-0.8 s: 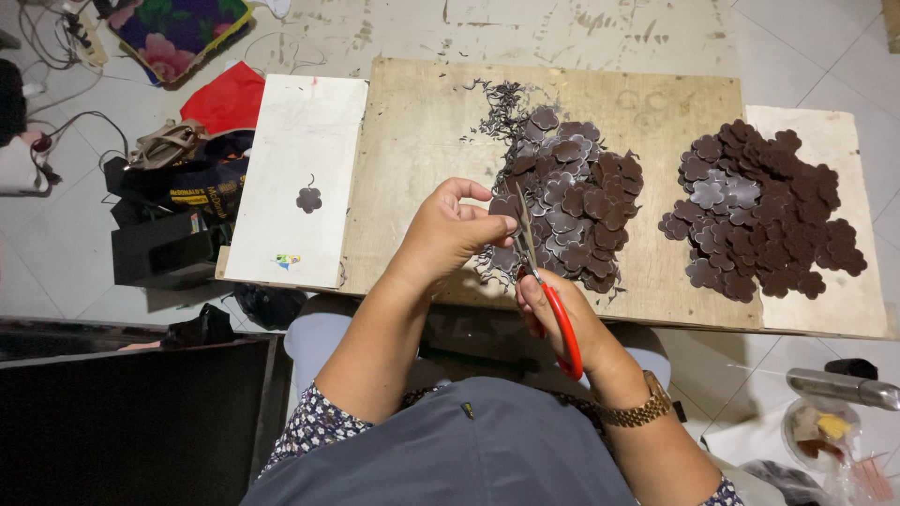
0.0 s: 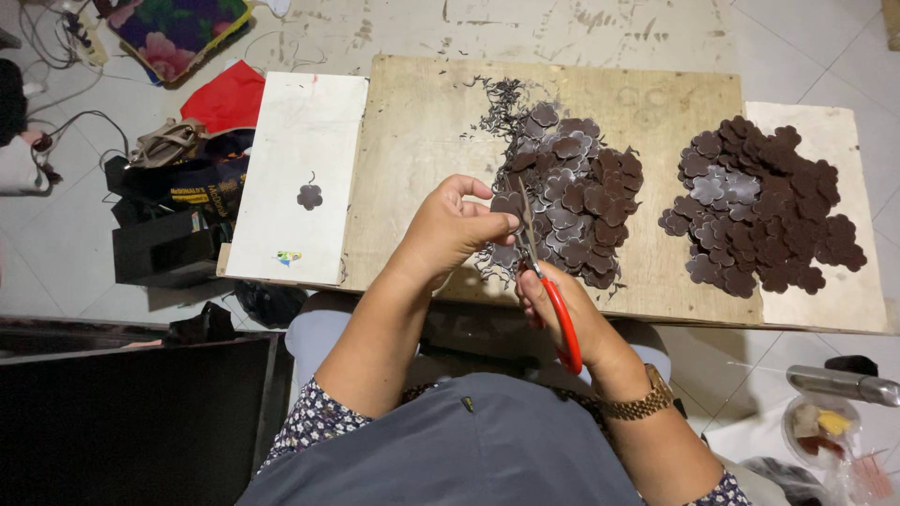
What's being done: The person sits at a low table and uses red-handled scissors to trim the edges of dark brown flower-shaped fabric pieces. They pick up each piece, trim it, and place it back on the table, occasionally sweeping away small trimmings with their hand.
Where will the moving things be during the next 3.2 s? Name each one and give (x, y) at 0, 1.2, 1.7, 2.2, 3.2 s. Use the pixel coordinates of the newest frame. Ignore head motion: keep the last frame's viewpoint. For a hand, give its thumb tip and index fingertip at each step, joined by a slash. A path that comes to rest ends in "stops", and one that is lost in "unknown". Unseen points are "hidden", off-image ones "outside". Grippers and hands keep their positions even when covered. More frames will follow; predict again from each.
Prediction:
dark brown flower-shaped fabric piece: (506, 208) (519, 213) (521, 218) (522, 220) (531, 227)
left hand: (507, 220)/(490, 193) (520, 220)/(517, 215) (525, 227)/(523, 222) (529, 225)/(529, 226) (528, 226)/(529, 233)
right hand: (525, 273)/(525, 298) (534, 273)/(514, 283) (537, 273)/(513, 273) (544, 277)/(516, 276) (551, 276)/(520, 287)

